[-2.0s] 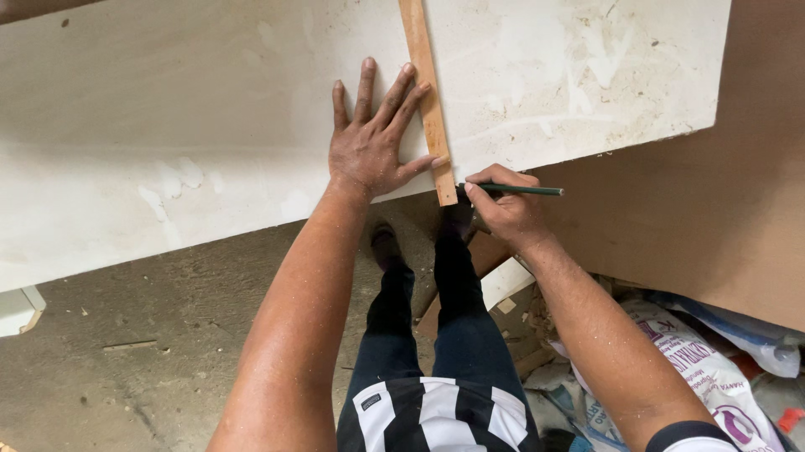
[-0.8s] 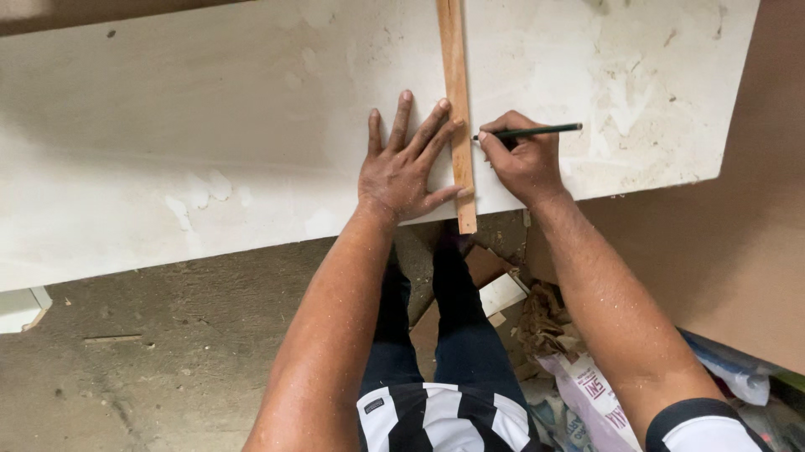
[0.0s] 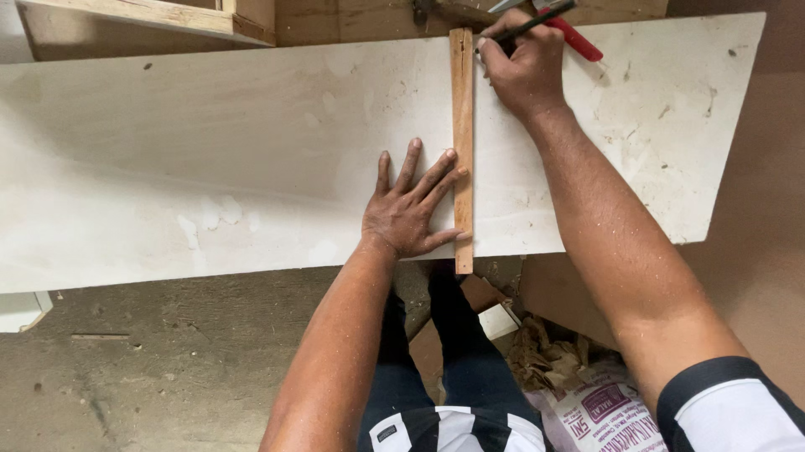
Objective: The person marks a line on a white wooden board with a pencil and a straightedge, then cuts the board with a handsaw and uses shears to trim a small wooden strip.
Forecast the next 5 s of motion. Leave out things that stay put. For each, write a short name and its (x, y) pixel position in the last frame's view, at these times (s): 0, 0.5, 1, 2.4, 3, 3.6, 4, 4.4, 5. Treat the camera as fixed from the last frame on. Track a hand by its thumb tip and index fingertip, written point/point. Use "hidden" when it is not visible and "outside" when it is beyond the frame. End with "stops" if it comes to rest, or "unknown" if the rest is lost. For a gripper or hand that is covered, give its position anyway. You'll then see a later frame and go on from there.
dark green pencil: (527, 25) (538, 19) (532, 32) (526, 293) (523, 171) (523, 93) (523, 30) (473, 154) (453, 171)
thin wooden strip: (463, 151) (461, 152) (459, 150) (462, 146) (459, 147) (459, 153) (460, 153) (461, 156) (450, 170)
left hand: (463, 242)/(460, 171) (463, 241)/(459, 171) (461, 240)/(457, 171) (463, 237)/(459, 166) (461, 239)/(456, 169) (461, 239)/(456, 171) (460, 241)/(457, 173) (462, 243)/(454, 169) (444, 230)/(421, 181)
right hand: (490, 35)/(486, 44) (498, 22)/(494, 28) (496, 27)/(488, 33) (498, 268)/(498, 263) (496, 156)/(494, 156) (498, 85)/(495, 90) (501, 21)/(497, 30) (458, 162)/(483, 170) (436, 185)/(465, 180)

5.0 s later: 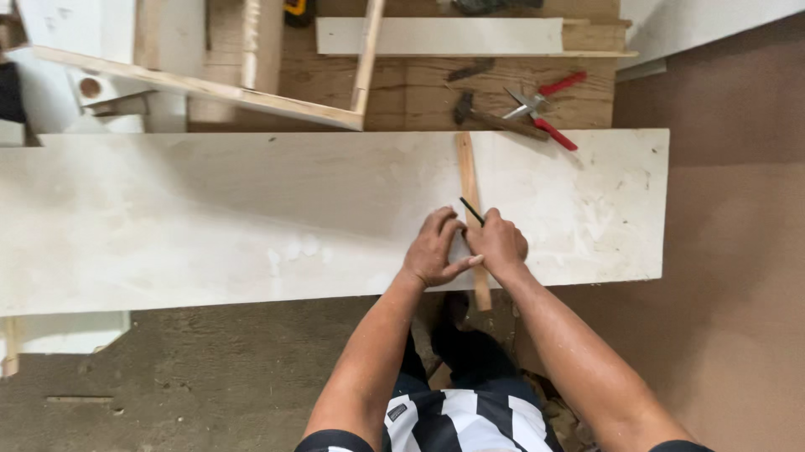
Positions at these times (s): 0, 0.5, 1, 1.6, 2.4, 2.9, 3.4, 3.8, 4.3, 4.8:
dark green pencil: (479, 218) (479, 87) (481, 22) (473, 44) hidden hidden (366, 5) stops
thin wooden strip: (473, 220) (463, 85) (466, 32) (464, 59) (333, 95) (333, 95) (334, 98) (352, 81) (390, 182) (395, 196)
wooden shelf frame: (245, 44) (245, 44) outside outside outside outside outside stops
wooden-handled hammer: (501, 122) (501, 122) (501, 122) (501, 122) (501, 122) (501, 122) (501, 122) (501, 122) (495, 106) (465, 111)
left hand: (478, 259)/(460, 223) (351, 223)/(328, 215) (260, 64)/(269, 94) (241, 81)/(254, 88) (79, 34)/(109, 41) (74, 27)/(123, 60) (349, 100)/(338, 67) (378, 62)/(373, 51) (406, 122)/(411, 150) (409, 132)/(414, 167)
right hand: (468, 229)/(488, 226) (456, 106)/(476, 93) (458, 37)/(477, 35) (449, 56)/(469, 55) (328, 68)/(349, 54) outside outside (522, 114)/(539, 103) (484, 95)/(487, 101) (457, 112)/(454, 87)

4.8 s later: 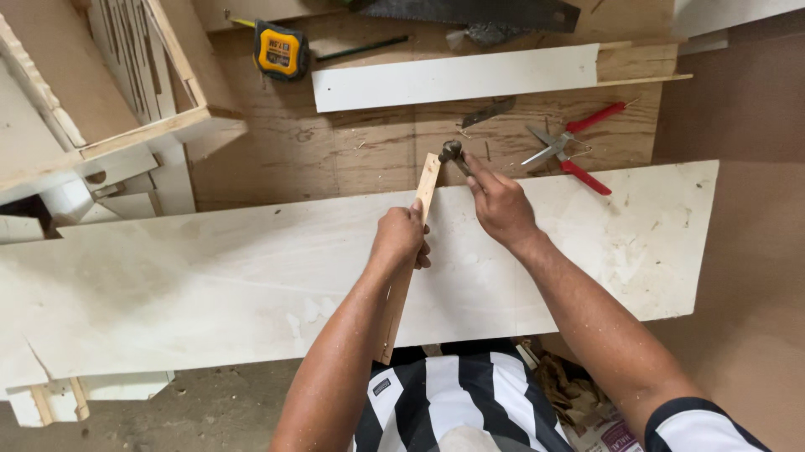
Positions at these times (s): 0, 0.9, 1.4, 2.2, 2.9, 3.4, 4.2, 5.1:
thin wooden strip: (407, 256) (403, 252) (401, 256) (387, 238) (378, 234) (378, 233) (384, 234) (393, 244)
wooden-handled hammer: (478, 180) (471, 172) (473, 173) (482, 161) (480, 153) (484, 155) (484, 140) (491, 145)
left hand: (418, 200)/(425, 234) (419, 193)/(419, 226) (419, 195)/(418, 227) (409, 196)/(406, 227) (402, 203)/(398, 223) (400, 202)/(396, 223) (414, 211)/(394, 205) (420, 215)/(404, 225)
right hand: (469, 180)/(465, 152) (467, 175)/(457, 142) (468, 178)/(464, 161) (474, 155)/(465, 151) (471, 150)/(461, 128) (478, 161)/(471, 162) (474, 151)/(480, 131) (551, 183)/(584, 112)

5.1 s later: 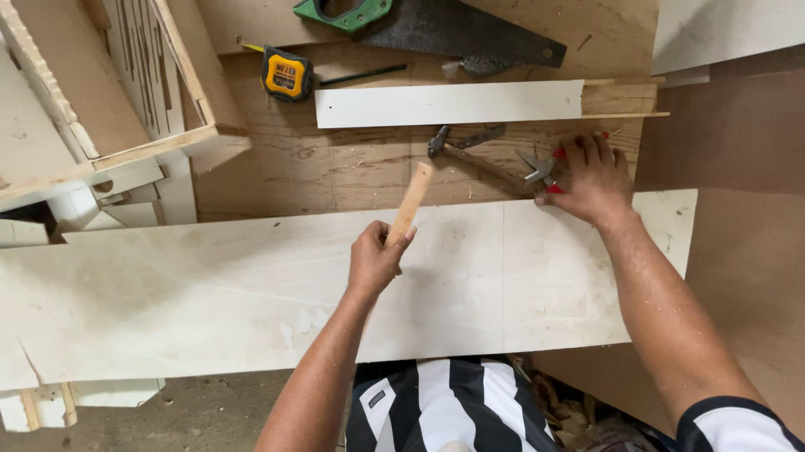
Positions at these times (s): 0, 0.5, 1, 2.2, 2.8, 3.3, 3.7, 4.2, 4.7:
thin wooden strip: (387, 257) (386, 259) (407, 266) (354, 282) (355, 283) (356, 281) (363, 285) (381, 277) (382, 278)
red-handled shears: (548, 168) (565, 178) (490, 183) (490, 204) (488, 231) (487, 237) (491, 238) (466, 214) (455, 198)
left hand: (414, 231)/(398, 240) (398, 216)/(398, 235) (428, 224)/(418, 245) (418, 274)/(384, 270) (403, 278)/(379, 281) (407, 279)/(382, 282) (415, 282)/(392, 284) (410, 243)/(412, 264) (404, 228)/(400, 249)
right hand: (540, 204)/(571, 139) (575, 200)/(585, 152) (504, 196)/(507, 169) (501, 195)/(493, 188) (505, 231)/(492, 225) (505, 242)/(491, 232) (506, 240)/(491, 231) (487, 222)/(479, 209) (475, 214)/(467, 193)

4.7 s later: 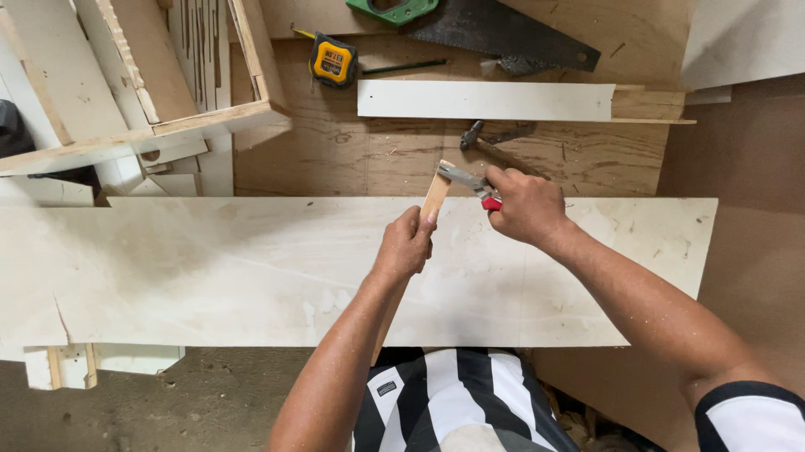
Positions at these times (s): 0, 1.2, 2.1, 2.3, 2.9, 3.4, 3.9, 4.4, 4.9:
thin wooden strip: (409, 260) (389, 243) (397, 240) (397, 240) (392, 231) (405, 239) (386, 223) (393, 215) (394, 222)
red-handled shears: (484, 187) (463, 179) (455, 172) (452, 173) (441, 168) (423, 188) (427, 172) (434, 163) (432, 167)
left hand: (434, 213)/(427, 235) (413, 196)/(411, 218) (416, 185)/(420, 218) (415, 187)/(420, 218) (399, 176)/(411, 194) (401, 190)/(412, 211) (394, 182)/(397, 197) (401, 172)/(407, 189) (402, 179)/(406, 198)
right hand: (502, 204)/(495, 184) (478, 189)/(474, 170) (467, 195)/(465, 178) (463, 198)/(462, 181) (449, 194)/(452, 171) (421, 206)/(428, 196) (435, 201)/(433, 194) (439, 193)/(445, 175) (438, 195)/(440, 186)

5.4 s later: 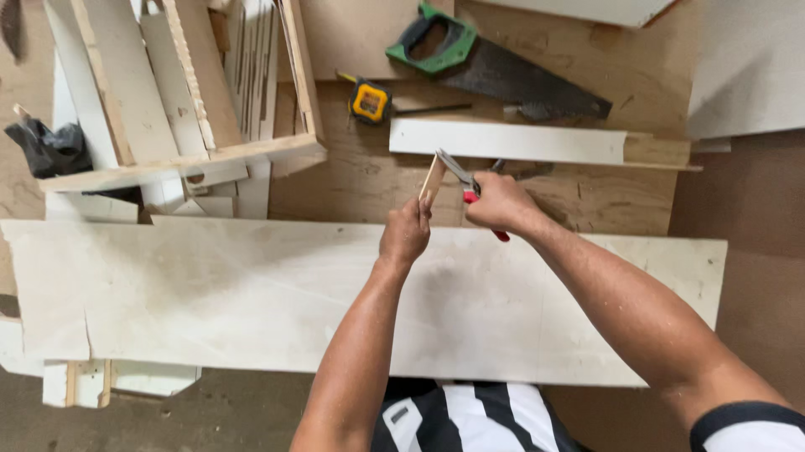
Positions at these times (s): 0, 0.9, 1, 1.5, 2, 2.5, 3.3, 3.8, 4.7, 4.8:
thin wooden strip: (407, 232) (417, 247) (413, 246) (376, 246) (367, 141) outside (358, 90) (358, 90) (358, 90) hidden
red-handled shears: (470, 183) (450, 191) (450, 192) (480, 193) (437, 186) stops
green-handled handsaw: (496, 72) (496, 72) (496, 72) (496, 72) (496, 72) (496, 72) (527, 91) (597, 105) outside outside
long white wooden board: (355, 298) (355, 298) (355, 298) (355, 298) (355, 298) (355, 298) (369, 304) (394, 319) (480, 312) (485, 309)
left hand: (428, 198)/(426, 211) (427, 193)/(429, 213) (424, 199)/(425, 216) (384, 189)/(383, 207) (372, 89)/(362, 98) outside (452, 237)/(421, 239) (492, 248)/(457, 255) (544, 243)/(508, 240) (541, 240)/(508, 237)
right hand: (477, 211)/(472, 201) (456, 214)/(458, 207) (455, 215)/(457, 208) (483, 220)/(499, 188) (435, 210)/(442, 173) (427, 182)/(441, 158) (467, 75)/(472, 68) (644, 117)/(625, 119) outside outside

